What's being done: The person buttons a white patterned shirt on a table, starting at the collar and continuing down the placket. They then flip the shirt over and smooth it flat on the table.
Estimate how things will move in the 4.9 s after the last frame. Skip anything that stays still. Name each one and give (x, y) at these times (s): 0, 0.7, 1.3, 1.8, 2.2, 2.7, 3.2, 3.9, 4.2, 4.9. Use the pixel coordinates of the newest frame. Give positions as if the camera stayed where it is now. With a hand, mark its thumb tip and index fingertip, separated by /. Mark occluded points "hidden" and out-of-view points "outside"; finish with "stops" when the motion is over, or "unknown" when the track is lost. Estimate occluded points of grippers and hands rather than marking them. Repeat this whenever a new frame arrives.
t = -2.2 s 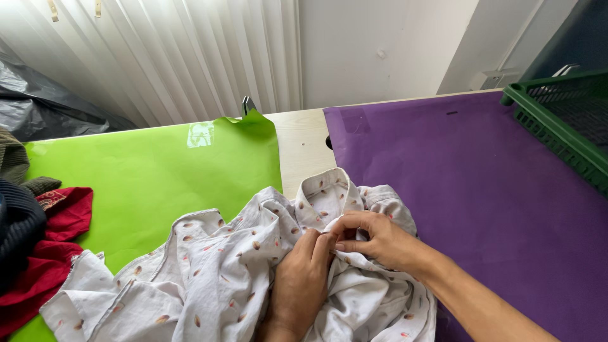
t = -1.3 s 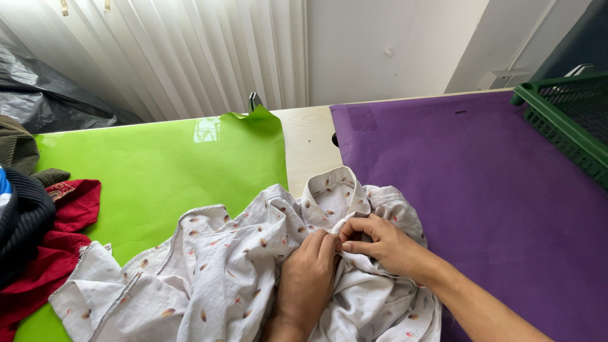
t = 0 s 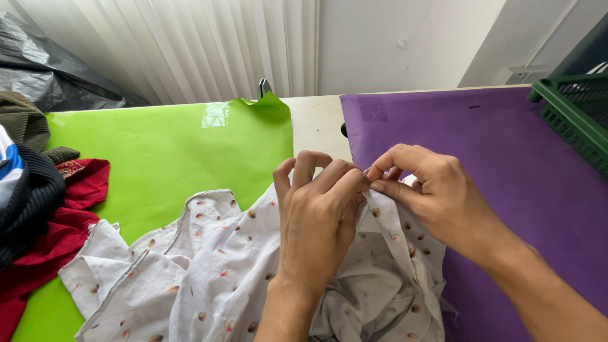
white patterned shirt: (266, 266) (278, 257) (285, 251) (290, 251) (288, 242) (313, 246) (322, 239) (314, 229) (312, 232) (296, 226)
left hand: (361, 190)/(365, 185) (385, 167)/(363, 180) (367, 178)/(363, 175) (373, 173)/(373, 176) (368, 166)/(366, 160) (343, 198)/(375, 158) (328, 193)/(318, 188) (325, 203)/(321, 196) (333, 219)/(323, 208) (356, 205)/(345, 203)
right hand: (377, 181)/(372, 174) (381, 163)/(385, 165) (383, 177)/(376, 181) (388, 173)/(379, 179) (395, 168)/(395, 173) (418, 141)/(389, 135) (420, 200)/(407, 178) (362, 196)/(359, 194) (341, 222)/(363, 209) (363, 206)/(367, 209)

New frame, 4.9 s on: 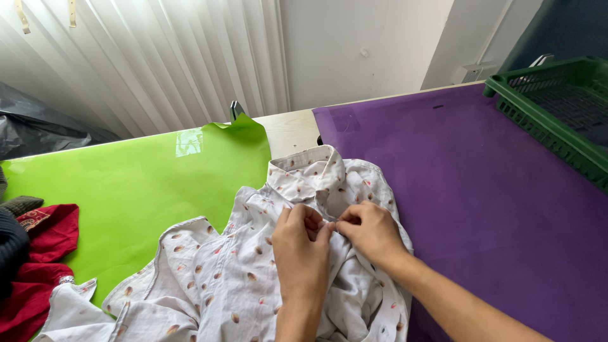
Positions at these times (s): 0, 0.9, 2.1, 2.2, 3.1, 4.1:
left hand: (330, 225)/(318, 225) (319, 225)/(315, 234) (314, 228)/(316, 230) (312, 229)/(315, 230) (321, 229)/(319, 235) (307, 228)/(305, 236)
right hand: (338, 223)/(342, 225) (333, 220)/(325, 228) (332, 224)/(323, 229) (333, 224)/(321, 228) (321, 241)/(328, 236) (320, 241)/(320, 234)

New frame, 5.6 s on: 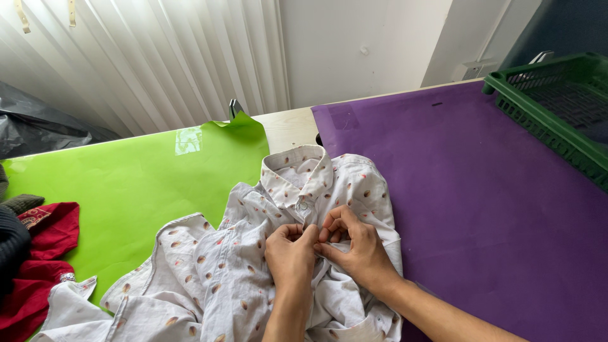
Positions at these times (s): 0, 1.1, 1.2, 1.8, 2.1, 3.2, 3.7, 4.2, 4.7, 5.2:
white patterned shirt: (262, 255) (256, 256) (256, 256) (251, 248) (278, 236) (250, 243) stops
left hand: (312, 229)/(309, 233) (315, 228)/(308, 230) (316, 229)/(310, 231) (295, 190)/(291, 193) (287, 185)/(282, 174) (299, 217)/(292, 219) (313, 215)/(308, 218) (311, 230)/(308, 224) (314, 229)/(312, 227) (313, 231)/(313, 226)
right hand: (315, 248)/(329, 229) (322, 228)/(322, 233) (323, 227)/(322, 234) (342, 201)/(340, 199) (340, 199)/(339, 199) (348, 175)/(345, 182) (323, 217)/(319, 205) (324, 232)/(319, 222) (326, 229)/(329, 215) (329, 225)/(342, 207)

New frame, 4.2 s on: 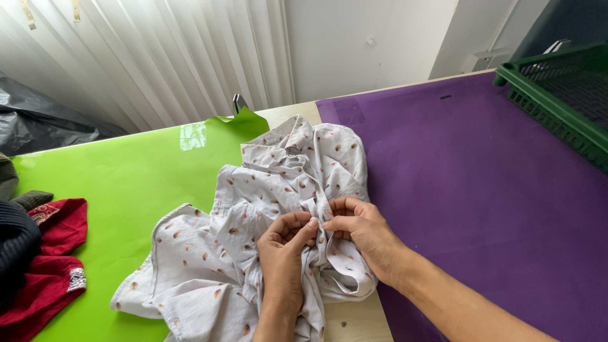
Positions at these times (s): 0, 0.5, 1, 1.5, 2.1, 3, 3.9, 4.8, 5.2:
left hand: (313, 222)/(310, 217) (316, 221)/(314, 220) (315, 224)/(315, 219) (313, 235)/(313, 227) (317, 228)/(316, 233) (306, 233)/(292, 230) (312, 223)/(299, 229) stops
right hand: (326, 224)/(321, 214) (328, 222)/(331, 208) (331, 218)/(344, 200) (322, 233)/(335, 212) (317, 236)/(329, 223) (315, 237)/(329, 235) (318, 248)/(317, 244) (322, 227)/(332, 224) (321, 236)/(333, 234)

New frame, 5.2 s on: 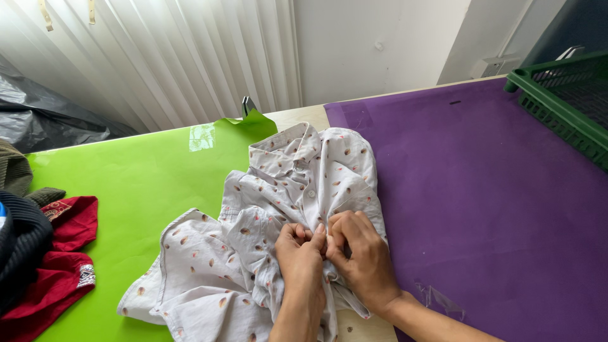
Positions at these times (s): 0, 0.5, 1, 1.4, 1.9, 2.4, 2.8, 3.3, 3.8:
white patterned shirt: (267, 236) (267, 236) (267, 235) (267, 234) (258, 233) (278, 225) (279, 225) (301, 217) (297, 181)
left hand: (321, 225)/(306, 234) (328, 225)/(306, 235) (337, 236)/(308, 239) (328, 234)/(307, 238) (317, 201)/(306, 198) (262, 105)/(247, 105) (316, 169)/(296, 172) (241, 162)/(251, 170) (134, 132)/(88, 112)
right hand: (330, 237)/(342, 236) (336, 223)/(348, 215) (337, 220)/(344, 221) (334, 228)/(331, 227) (326, 235)/(325, 207) (332, 209)/(339, 197) (353, 179)/(342, 188) (390, 140)/(376, 149) (437, 86)/(466, 66)

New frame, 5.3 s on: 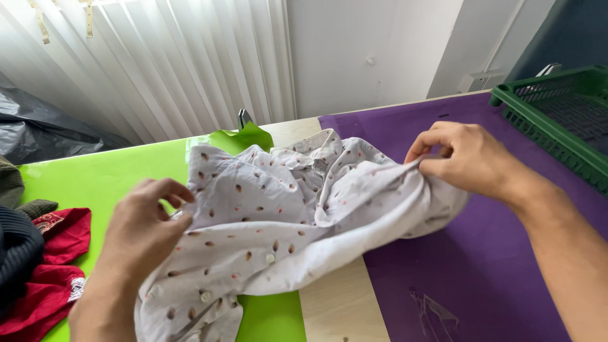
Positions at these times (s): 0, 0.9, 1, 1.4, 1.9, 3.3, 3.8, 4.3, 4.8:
white patterned shirt: (285, 223) (284, 238) (284, 237) (268, 233) (261, 233) (268, 231) stops
left hand: (191, 212)/(192, 197) (244, 205)/(236, 207) (238, 189)/(232, 188) (311, 232)/(303, 232) (309, 235)/(303, 236) (313, 246)/(303, 247) stops
right hand: (414, 164)/(411, 159) (365, 181)/(358, 179) (369, 166)/(365, 167) (338, 226)/(332, 224) (328, 226)/(328, 228) (326, 249)/(322, 237) (321, 244)/(319, 239) (321, 246)/(326, 239) (319, 253)/(327, 243)

